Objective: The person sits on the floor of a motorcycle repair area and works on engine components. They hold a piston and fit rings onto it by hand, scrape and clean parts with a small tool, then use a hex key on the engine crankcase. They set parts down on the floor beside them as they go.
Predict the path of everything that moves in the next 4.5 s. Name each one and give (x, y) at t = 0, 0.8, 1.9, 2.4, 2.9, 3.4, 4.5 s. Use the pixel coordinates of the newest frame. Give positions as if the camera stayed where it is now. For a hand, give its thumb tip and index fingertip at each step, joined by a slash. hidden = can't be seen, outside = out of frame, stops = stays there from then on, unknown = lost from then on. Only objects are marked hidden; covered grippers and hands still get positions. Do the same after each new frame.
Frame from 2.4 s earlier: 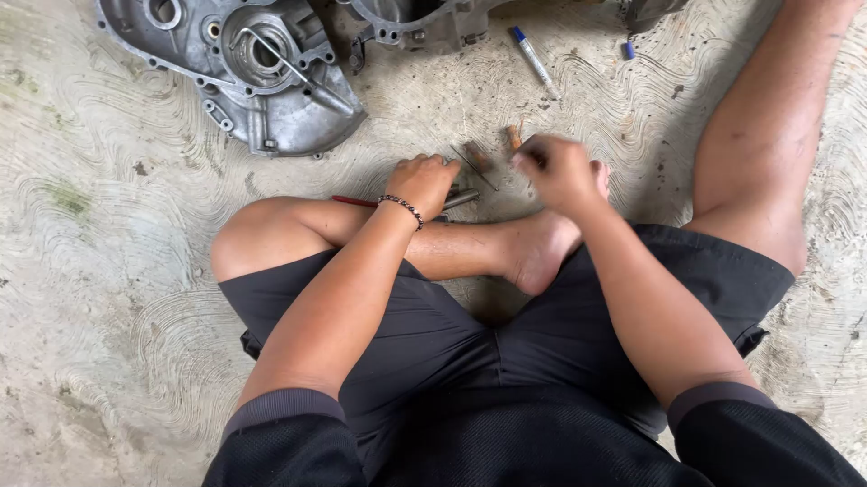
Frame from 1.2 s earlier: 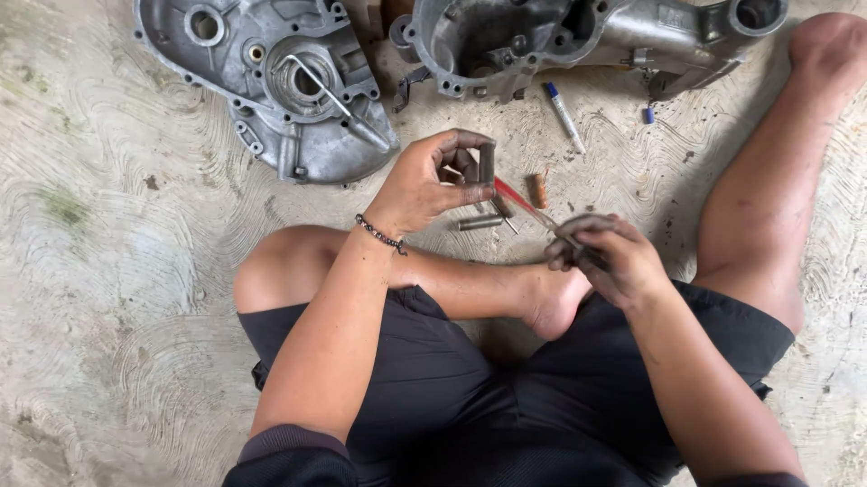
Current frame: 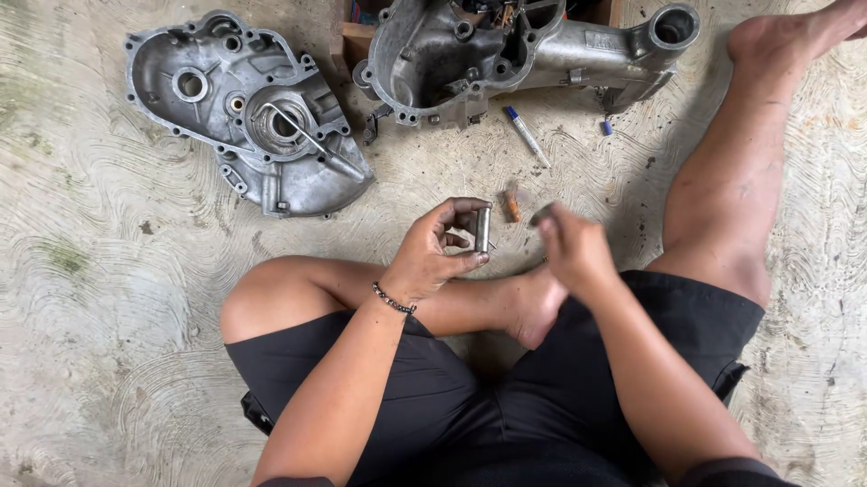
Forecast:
steel cylindrical pin: (482, 230) (507, 246) (524, 256) (494, 230) (493, 234) (511, 244) (501, 237)
red-handled toothbrush: hidden (531, 242) (542, 253) (555, 226) (563, 208) (540, 244) (568, 221)
left hand: (490, 259)/(485, 205) (504, 269)/(505, 228) (534, 283)/(529, 230) (510, 260)/(494, 210) (500, 260)/(495, 211) (520, 267)/(513, 217) (507, 262)/(500, 212)
right hand: (541, 226)/(547, 211) (502, 258)/(510, 257) (537, 253)/(513, 249) (550, 223)/(540, 232) (558, 212)/(558, 207) (516, 255)/(509, 259) (557, 225)/(557, 222)

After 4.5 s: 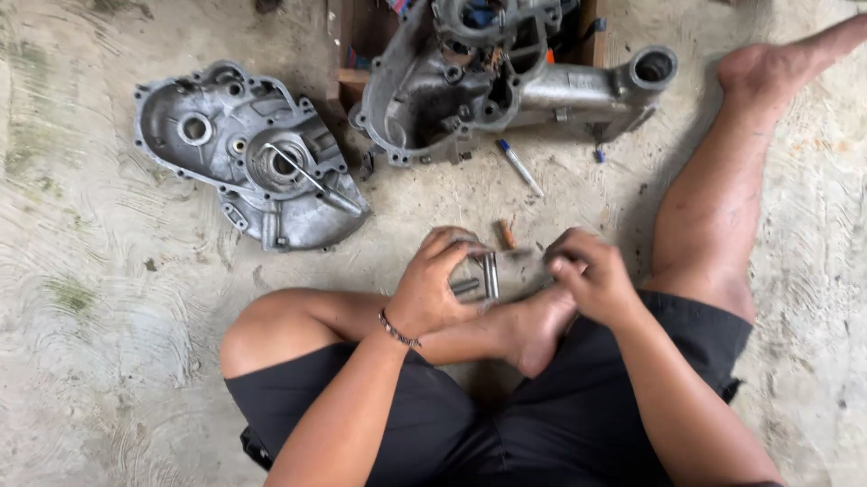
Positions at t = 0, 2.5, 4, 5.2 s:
steel cylindrical pin: (490, 276) (506, 464) (503, 292) (465, 283)
red-handled toothbrush: (555, 258) hidden (531, 271) (550, 257)
left hand: (497, 301)/(489, 252) outside/(496, 438) (519, 320)/(502, 263) (474, 304)/(461, 259)
right hand: (546, 261)/(547, 258) (591, 280)/(612, 266) (501, 298)/(499, 299) (543, 269)/(560, 262)

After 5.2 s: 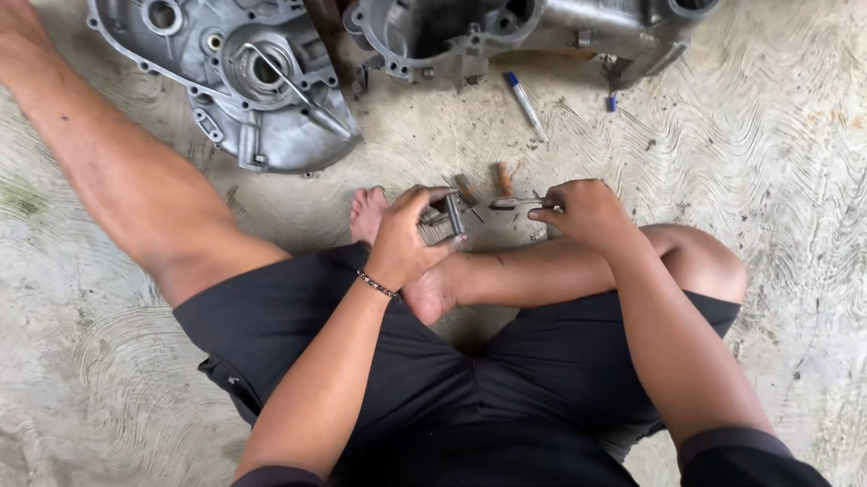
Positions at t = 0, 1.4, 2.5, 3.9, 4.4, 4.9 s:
steel cylindrical pin: (455, 215) (472, 222) (457, 211) (462, 215) stops
red-handled toothbrush: (545, 203) (505, 204) (516, 226) (518, 221) (523, 207) (522, 203)
left hand: (462, 238)/(453, 189) (479, 243)/(471, 196) (469, 235)/(460, 186) (473, 240)/(463, 195) stops
right hand: (536, 214)/(554, 210) (481, 218)/(483, 225) (504, 218)/(505, 222) (511, 210)/(519, 228) (513, 205)/(521, 220) (512, 209)/(512, 219)

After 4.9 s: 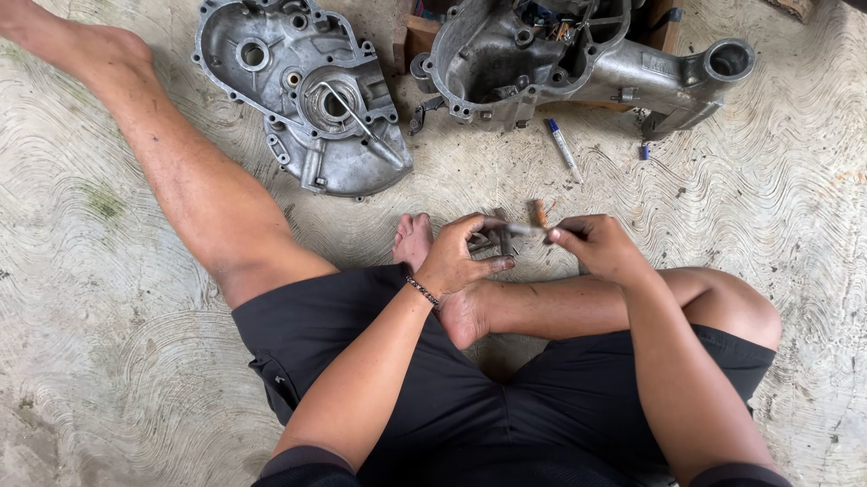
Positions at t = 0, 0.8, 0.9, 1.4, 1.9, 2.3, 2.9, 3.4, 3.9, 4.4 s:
steel cylindrical pin: (505, 242) (505, 243) (508, 245) (507, 248) (508, 248) (507, 246) (506, 242) (497, 226) (500, 228) (503, 236)
red-handled toothbrush: (559, 234) (561, 228) (556, 256) (559, 236) (560, 244) (561, 234) (559, 236) (541, 135) (534, 140) (519, 114)
right hand: (550, 239)/(548, 249) (555, 237)/(558, 252) (553, 244)/(560, 261) (554, 237)/(563, 258) (549, 247)/(551, 253) (551, 243)/(555, 248) (554, 236)/(549, 237) (547, 145)/(544, 140) (546, 149)/(545, 142) (527, 115)/(532, 112)

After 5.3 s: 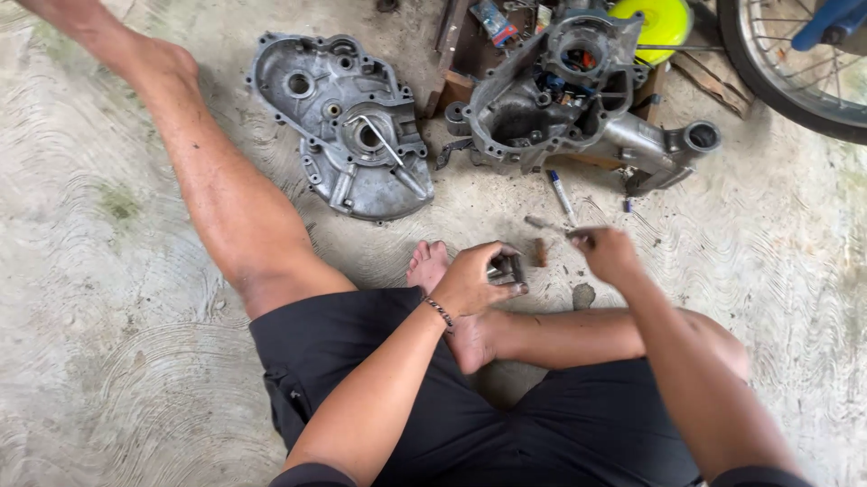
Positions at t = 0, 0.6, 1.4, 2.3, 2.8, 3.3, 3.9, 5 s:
steel cylindrical pin: (518, 269) (535, 289) (573, 301) (534, 278) (537, 277) (497, 252) (503, 249) (509, 258)
red-handled toothbrush: (572, 233) (587, 285) (725, 304) (659, 265) (645, 267) (574, 278) (525, 279) (525, 279)
left hand: (524, 294)/(517, 260) (548, 311)/(544, 267) (582, 329)/(574, 277) (540, 297)/(535, 264) (544, 296)/(540, 266) (506, 256)/(498, 236) (516, 267)/(503, 238) (523, 273)/(511, 247)
right hand: (574, 245)/(573, 241) (530, 298)/(527, 291) (611, 304)/(595, 310) (570, 285)/(570, 295) (564, 291)/(565, 300) (537, 279)/(545, 273) (537, 164)/(526, 178) (538, 165)/(529, 173)

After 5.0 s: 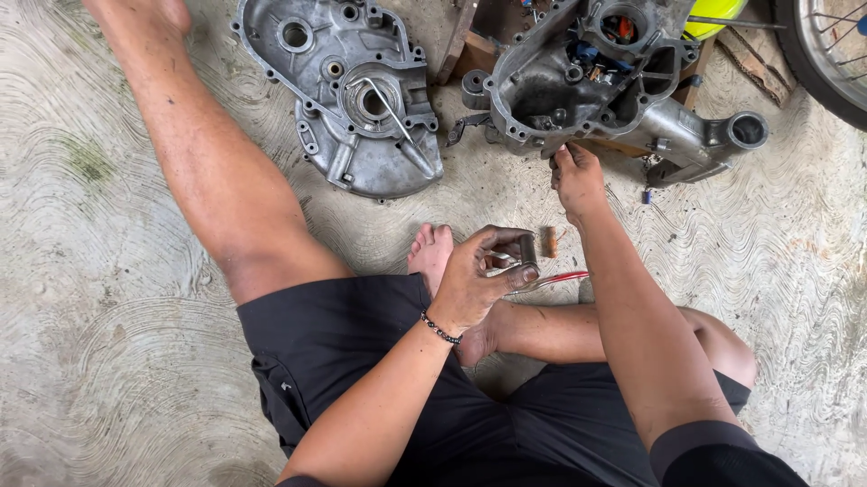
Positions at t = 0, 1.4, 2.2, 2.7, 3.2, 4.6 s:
steel cylindrical pin: (528, 253) (533, 250) (543, 261) (546, 260) (539, 255) (501, 222)
red-handled toothbrush: (546, 281) (556, 279) (615, 291) (611, 299) (615, 277) (537, 278)
left hand: (543, 272)/(530, 240) (546, 283)/(536, 227) (552, 291)/(548, 236) (552, 282)/(550, 234) (547, 278)/(545, 232) (505, 243)/(498, 207)
right hand: (561, 144)/(551, 153) (552, 273)/(555, 252) (563, 301)/(565, 290) (544, 305)/(550, 297) (548, 298)/(555, 287) (528, 289)/(537, 276)

